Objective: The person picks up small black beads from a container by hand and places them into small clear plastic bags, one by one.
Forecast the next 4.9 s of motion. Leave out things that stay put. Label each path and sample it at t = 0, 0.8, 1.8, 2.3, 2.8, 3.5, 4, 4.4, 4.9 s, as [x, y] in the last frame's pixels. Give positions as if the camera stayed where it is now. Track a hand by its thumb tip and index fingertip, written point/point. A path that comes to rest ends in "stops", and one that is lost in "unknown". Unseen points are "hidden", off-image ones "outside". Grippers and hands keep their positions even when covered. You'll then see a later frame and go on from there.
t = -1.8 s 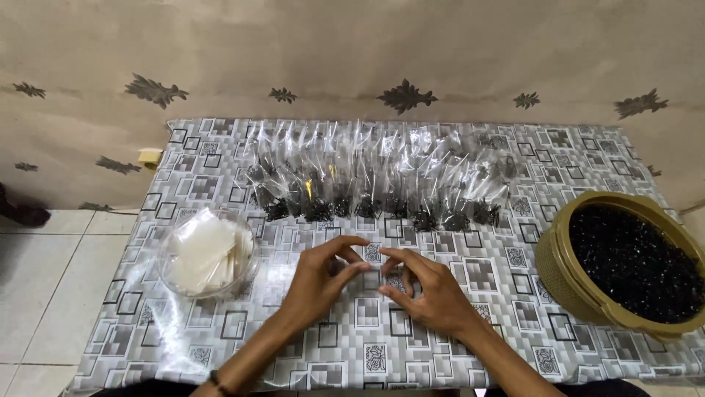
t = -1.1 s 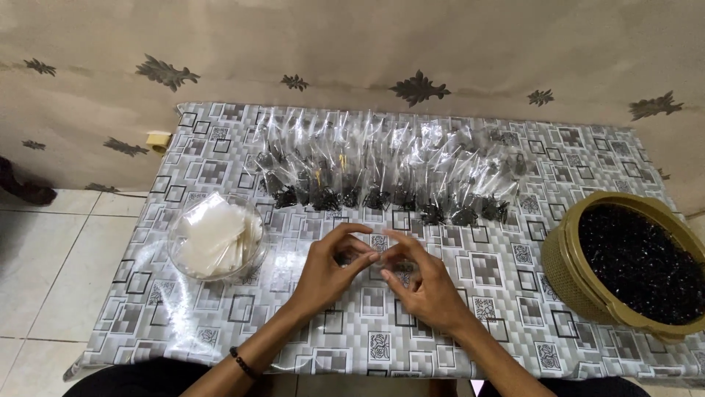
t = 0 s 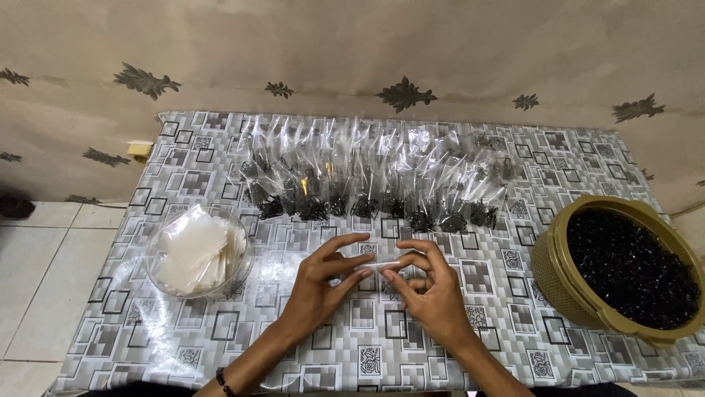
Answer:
olive basket of black beads: [620, 268] [620, 268] [620, 268] [620, 268] [620, 268] [610, 268] [524, 302] [565, 298] [588, 300]
small clear plastic bag: [379, 268] [374, 265] [381, 271] [379, 279] [373, 266] [366, 258] [368, 255] stops
left hand: [369, 275]/[375, 254] [365, 272]/[375, 257] [370, 276]/[376, 264] [373, 288]/[380, 272] [364, 268]/[366, 260] [359, 261]/[362, 256] [360, 260]/[364, 254] [361, 263]/[365, 257] [364, 268]/[367, 260]
right hand: [387, 276]/[397, 246] [368, 306]/[360, 275] [381, 293]/[368, 274] [377, 304]/[366, 284] [401, 282]/[389, 266] [555, 269]/[565, 237] [462, 291]/[476, 262] [543, 294]/[541, 275] [590, 278]/[594, 262]

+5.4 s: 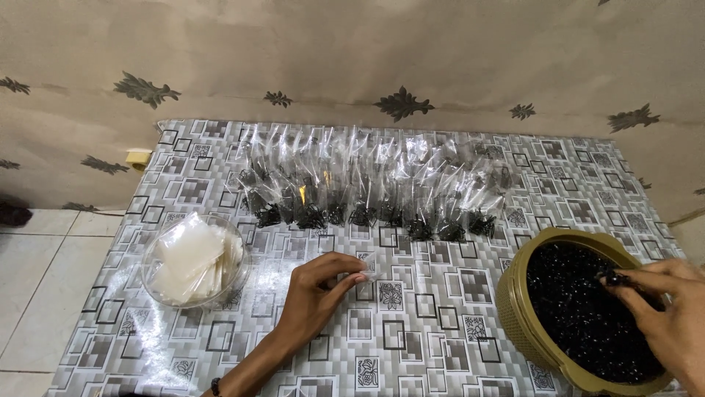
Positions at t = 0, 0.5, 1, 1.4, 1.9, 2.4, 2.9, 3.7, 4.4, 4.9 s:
small clear plastic bag: [369, 270] [370, 276] [372, 279] [376, 285] [374, 281] [364, 270] [364, 273] [367, 284] stops
pinch of black beads: [611, 280] [552, 254] [394, 275] [392, 285] hidden hidden hidden hidden hidden hidden
left hand: [362, 280]/[366, 268] [364, 287]/[368, 272] [366, 291]/[371, 274] [367, 295]/[375, 283] [366, 288]/[372, 274] [353, 272]/[364, 262] [358, 276]/[363, 266] [366, 289]/[372, 278] [363, 282]/[368, 272] [362, 284]/[371, 273]
right hand: [616, 283]/[613, 269] [553, 264]/[556, 252] [402, 287]/[392, 272] [399, 295]/[388, 279] [410, 276]/[411, 261] [394, 305]/[386, 289] [387, 308]/[381, 301] [438, 262]/[429, 253] [389, 301]/[384, 288] [446, 266]/[439, 254]

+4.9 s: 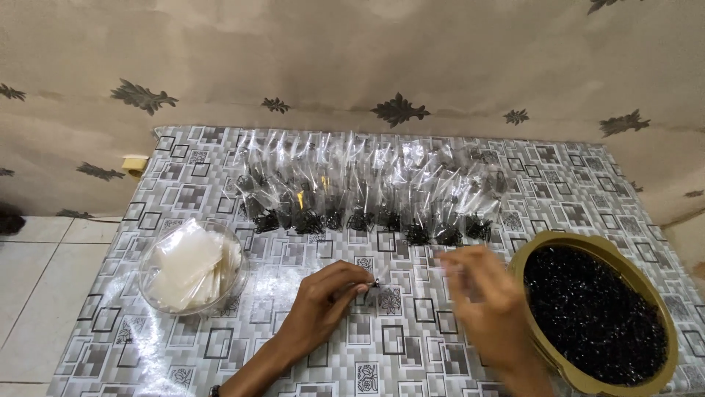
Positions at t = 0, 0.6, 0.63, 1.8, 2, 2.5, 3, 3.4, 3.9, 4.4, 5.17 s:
olive basket of black beads: [587, 312] [610, 301] stops
small clear plastic bag: [369, 286] [365, 278] [364, 278] [374, 297] [375, 297] [373, 297] [377, 297] [376, 297] [370, 296] [375, 297] [375, 299]
left hand: [363, 290]/[372, 279] [362, 281]/[365, 278] [362, 281]/[365, 278] [371, 300]/[376, 292] [370, 299]/[378, 290] [368, 291]/[383, 283] [373, 301]/[381, 289] [371, 300]/[382, 286] [373, 309]/[382, 285] stops
right hand: [448, 271]/[440, 259] [559, 302]/[558, 283] [560, 295]/[561, 281] [397, 300]/[392, 280] [401, 299]/[392, 280] [393, 302]/[389, 293] [410, 280]/[397, 287] [419, 277]/[388, 288] [413, 284]/[389, 271] [408, 292]/[380, 317] [437, 279]/[416, 260]

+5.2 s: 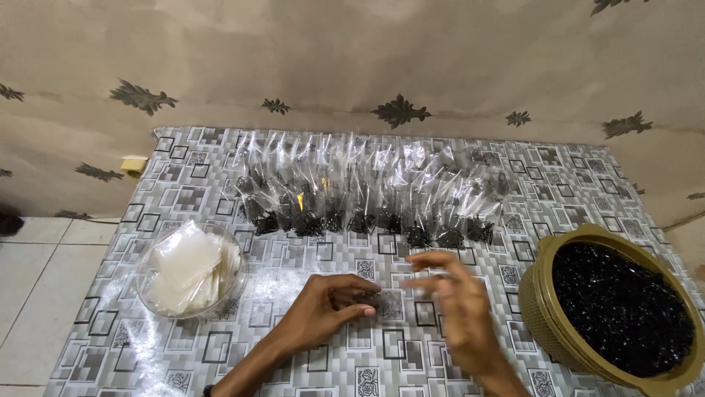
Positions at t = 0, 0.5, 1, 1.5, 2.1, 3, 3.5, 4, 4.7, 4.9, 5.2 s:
small clear plastic bag: [376, 303] [363, 282] [364, 285] [374, 300] [379, 301] [380, 297] [381, 216] [385, 222] stops
left hand: [374, 311]/[381, 289] [363, 291]/[367, 265] [365, 291]/[372, 271] [372, 308]/[385, 285] [373, 307]/[385, 285] [376, 308]/[382, 296] [360, 281]/[351, 242] [350, 277]/[354, 251] [349, 280]/[354, 256] [331, 276]/[335, 248] [219, 271]/[199, 246]
right hand: [439, 283]/[417, 263] [562, 299]/[565, 285] [607, 257]/[610, 249] [409, 300]/[398, 279] [409, 300]/[402, 291] [389, 304]/[381, 304] [390, 228]/[385, 210] [391, 224]/[384, 219] [360, 276]/[364, 243] [361, 276]/[362, 249] [367, 274]/[365, 253]

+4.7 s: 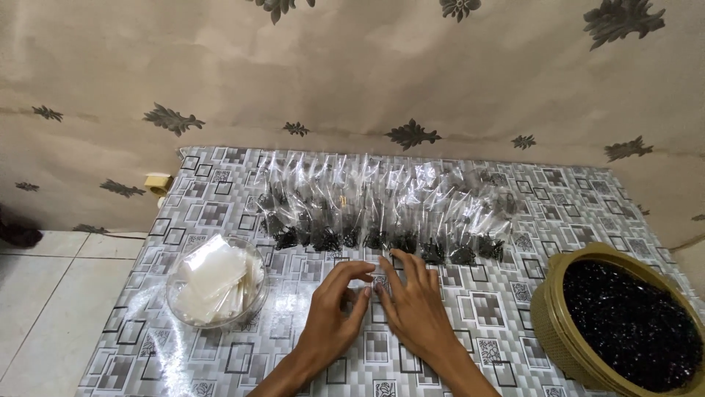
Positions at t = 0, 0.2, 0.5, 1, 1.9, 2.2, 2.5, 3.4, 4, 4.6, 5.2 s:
small clear plastic bag: hidden hidden hidden [228, 263] [368, 327] [373, 330] [374, 331] [383, 321] [384, 313] [388, 319] [383, 319]
left hand: [370, 293]/[374, 270] [353, 288]/[357, 262] [247, 282]/[228, 258] [237, 286]/[229, 282] [372, 334]/[366, 332] [377, 345]/[376, 335] [378, 346]/[377, 335] [377, 339]/[385, 299] [378, 332]/[387, 292] [385, 332]/[404, 304] [387, 347]/[405, 320]
right hand: [377, 290]/[380, 258] [378, 290]/[379, 264] [384, 288]/[381, 268] [392, 289]/[384, 274] [358, 356]/[364, 309] [369, 340]/[368, 317] [370, 340]/[368, 312] [395, 325]/[397, 314] [398, 324]/[383, 317] [380, 342]/[362, 329] [372, 359]/[365, 325]

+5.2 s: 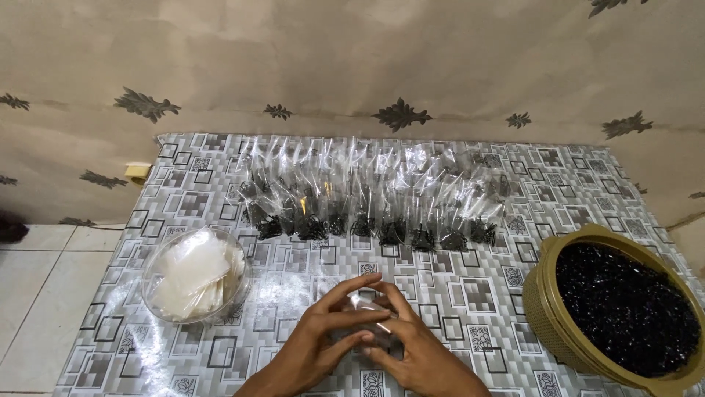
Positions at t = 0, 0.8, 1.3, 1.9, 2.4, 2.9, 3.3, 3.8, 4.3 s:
olive basket of black beads: [616, 307] [616, 307] [616, 307] [617, 306] [593, 313] stops
small clear plastic bag: [369, 309] [368, 319] [369, 316] [347, 287] [351, 291] [351, 292] [352, 292] [366, 305] [367, 305]
pinch of black beads: hidden hidden hidden hidden hidden hidden [583, 265] [395, 299] [383, 300]
left hand: [372, 337]/[390, 310] [371, 324]/[378, 310] [367, 320]/[368, 312] [350, 294]/[353, 282] [353, 300]/[354, 286] [354, 299]/[356, 283] [354, 299]/[356, 286] [366, 315]/[369, 301] [367, 312]/[368, 301]
right hand: [358, 349]/[352, 315] [368, 344]/[355, 327] [373, 342]/[364, 332] [575, 287]/[586, 268] [550, 295]/[558, 269] [564, 294]/[565, 283] [585, 270]/[587, 258] [403, 307]/[396, 290] [384, 311]/[378, 281]

